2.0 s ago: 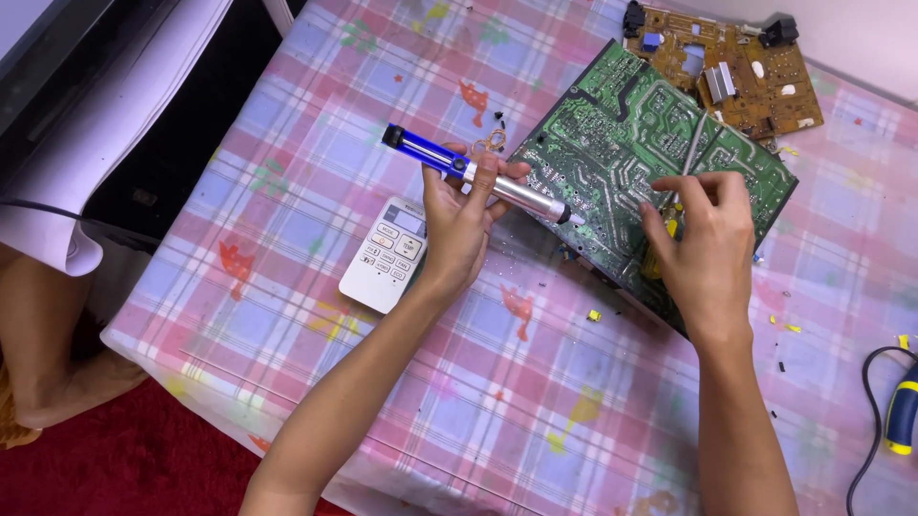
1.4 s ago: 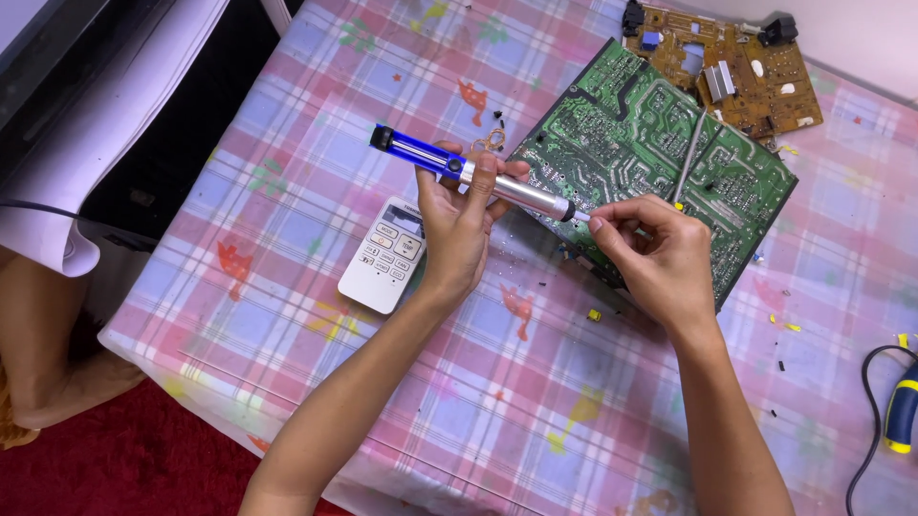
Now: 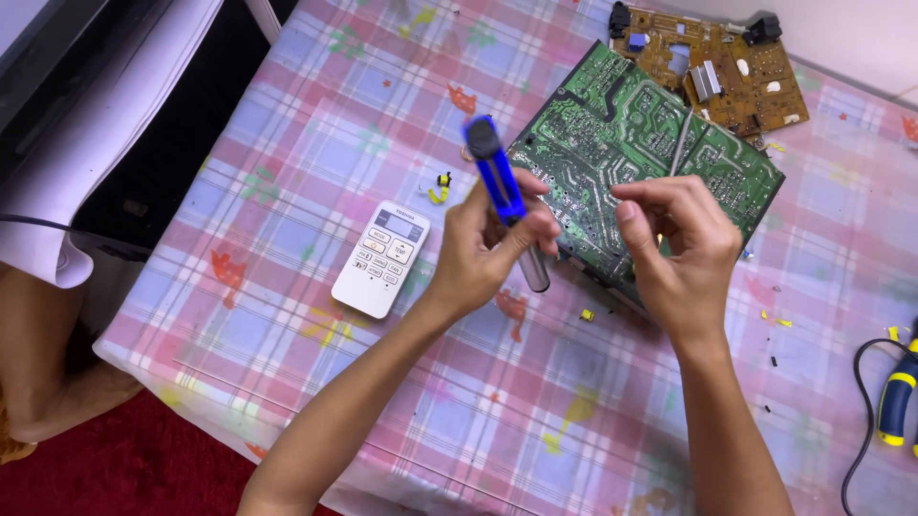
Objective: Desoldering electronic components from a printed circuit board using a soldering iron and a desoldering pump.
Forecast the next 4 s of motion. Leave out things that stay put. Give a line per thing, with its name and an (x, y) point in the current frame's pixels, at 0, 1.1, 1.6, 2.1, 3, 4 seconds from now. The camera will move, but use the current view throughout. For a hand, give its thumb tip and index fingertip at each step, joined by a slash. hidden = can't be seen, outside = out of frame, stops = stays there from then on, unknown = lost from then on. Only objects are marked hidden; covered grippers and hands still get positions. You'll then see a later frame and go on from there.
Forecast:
blue and silver desoldering pump: (511, 208) (619, 239) (584, 195) (764, 175) (776, 195) (749, 188)
left hand: (548, 218)/(543, 189) (607, 286)/(600, 284) (577, 241)/(562, 247) (555, 217)/(552, 202) (603, 276)/(607, 258) (593, 265)/(593, 260)
right hand: (627, 197)/(619, 186) (628, 218)/(639, 141) (553, 232)/(529, 149) (886, 118)/(823, 67) outside/(820, 213) (810, 155)/(814, 136)

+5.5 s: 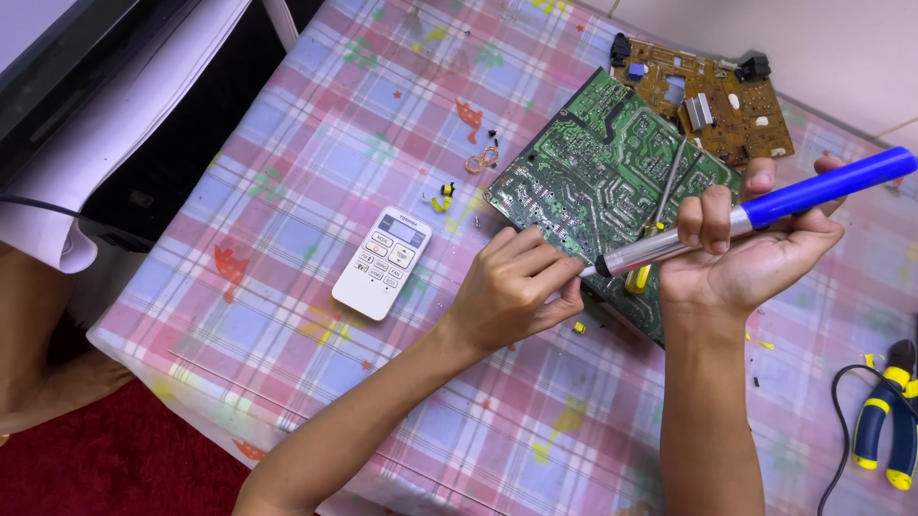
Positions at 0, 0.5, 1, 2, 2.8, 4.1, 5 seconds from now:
blue and silver desoldering pump: (743, 218) (739, 220) (746, 217) (891, 234) (768, 284) (793, 252) (506, 172)
yellow-handled screwdriver: (658, 222) (658, 222) (658, 222) (667, 201) (594, 225) (595, 205) (570, 215)
left hand: (568, 267)/(570, 276) (575, 253)/(560, 273) (601, 271)/(586, 262) (650, 226)/(658, 198) (600, 224)/(575, 199) (633, 271)/(621, 226) (483, 158)/(476, 149)
right hand: (804, 200)/(812, 168) (794, 202)/(812, 179) (802, 204)/(797, 190) outside (768, 271)/(802, 280) (777, 250)/(827, 247) outside

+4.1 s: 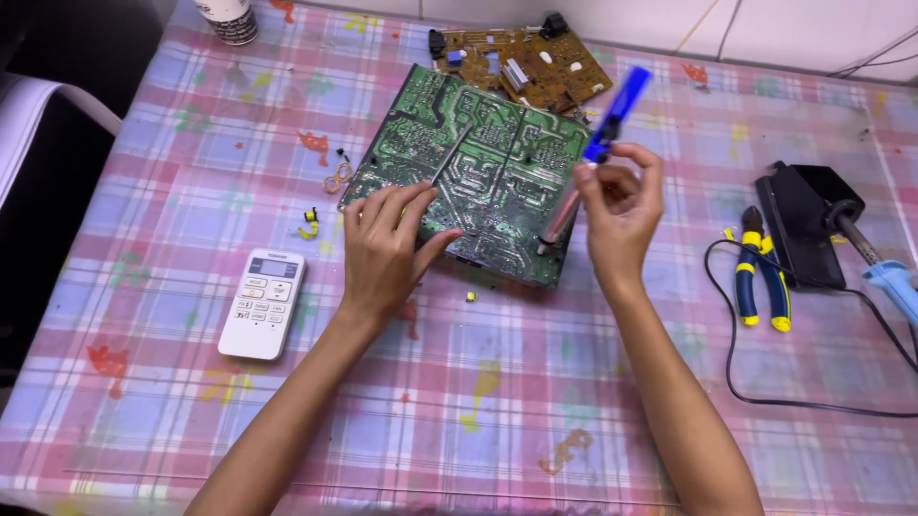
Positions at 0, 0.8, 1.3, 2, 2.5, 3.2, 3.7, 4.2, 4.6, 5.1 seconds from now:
blue and silver desoldering pump: (590, 165) (329, 179) (314, 181) (278, 173) (285, 175) stops
yellow-handled screwdriver: (433, 182) (424, 199) stops
light blue soldering iron: (886, 272) (886, 272) (754, 195) (517, 129) (509, 135) stops
left hand: (462, 226)/(437, 192) (297, 174)/(296, 168) (276, 178)/(285, 184) (235, 180)/(248, 183) (244, 181)/(255, 185) stops
right hand: (577, 168)/(612, 151) (905, 330)/(901, 338) (835, 250)/(828, 243) (619, 105)/(604, 124) (603, 112)/(589, 127) stops

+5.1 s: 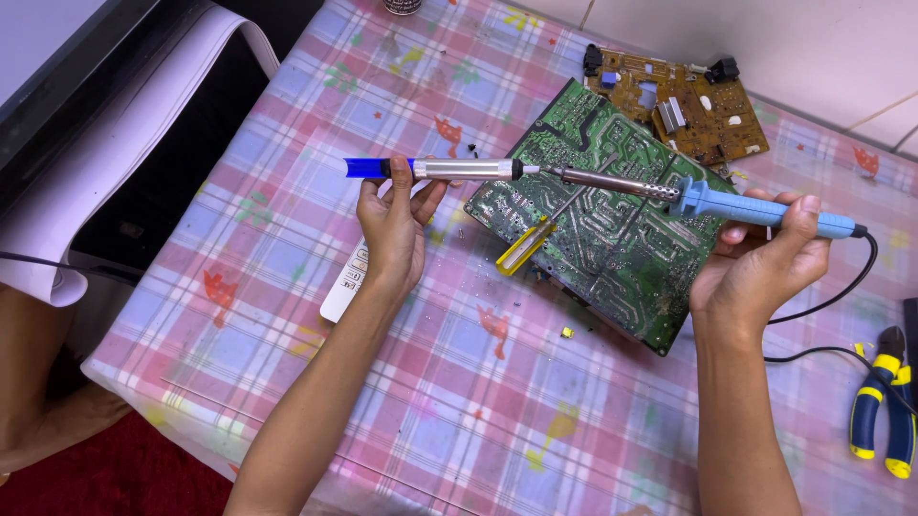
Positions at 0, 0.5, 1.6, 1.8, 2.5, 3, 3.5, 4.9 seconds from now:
blue and silver desoldering pump: (436, 169) (437, 169) (437, 168) (433, 166) (568, 122) (657, 148) (695, 141) (480, 147)
light blue soldering iron: (694, 198) (693, 197) (691, 196) (738, 187) outside (912, 343) (913, 344) outside
left hand: (396, 162)/(399, 170) (398, 163)/(400, 170) (400, 164)/(402, 169) (396, 162)/(398, 169) (589, 93)/(600, 69) (656, 99)/(652, 159) (722, 35)/(718, 87) (469, 120)/(460, 109)
right hand: (811, 199)/(782, 209) (811, 198)/(780, 208) (805, 197)/(776, 206) (863, 205)/(833, 210) outside outside outside outside

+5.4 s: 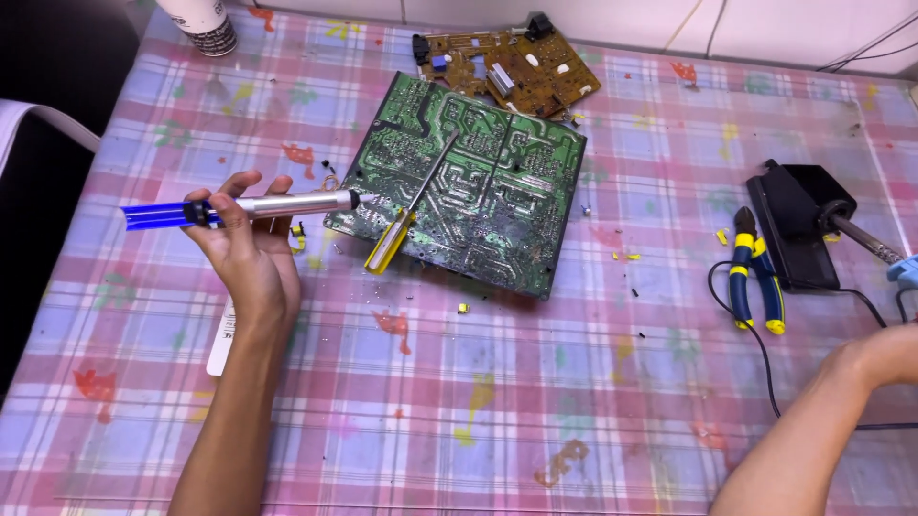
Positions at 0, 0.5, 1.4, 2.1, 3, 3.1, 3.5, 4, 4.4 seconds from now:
blue and silver desoldering pump: (244, 209) (272, 208) (282, 217) (271, 216) (272, 214) (272, 214) (272, 215) (259, 213) (257, 209)
yellow-handled screwdriver: (409, 211) (409, 211) (512, 163) (494, 191) stops
light blue soldering iron: (866, 253) (810, 250) stops
left hand: (213, 201)/(207, 195) (236, 198)/(231, 194) (255, 202)/(254, 203) (256, 202)/(247, 202) (255, 199)/(248, 202) (255, 199)/(248, 202) (255, 199)/(248, 201) (238, 198)/(236, 202) (228, 197)/(229, 200)

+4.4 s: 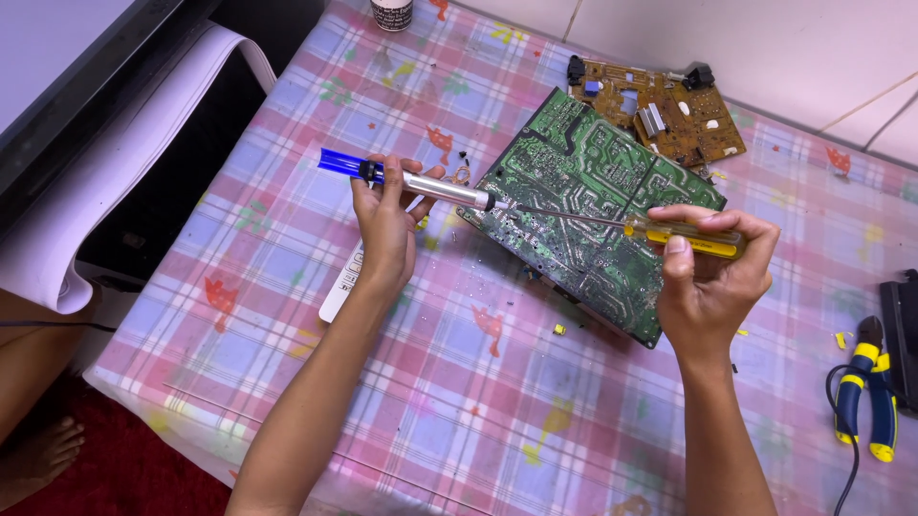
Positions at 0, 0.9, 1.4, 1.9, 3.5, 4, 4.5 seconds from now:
blue and silver desoldering pump: (410, 181) (370, 167) (397, 177) (402, 178) (429, 195) (423, 190) (414, 181)
yellow-handled screwdriver: (630, 225) (638, 236) (667, 232) (666, 232) hidden hidden hidden
light blue soldering iron: outside outside outside outside outside outside (884, 336)
left hand: (392, 163)/(388, 165) (368, 149)/(357, 152) (400, 153)/(388, 148) (408, 158)/(397, 152) (412, 164)/(413, 171) (410, 161)/(408, 168) (419, 163)/(406, 160)
right hand: (682, 235)/(711, 231) (693, 241)/(726, 235) (727, 236)/(768, 233) (729, 234)/(765, 232) (745, 334)/(764, 316) outside outside

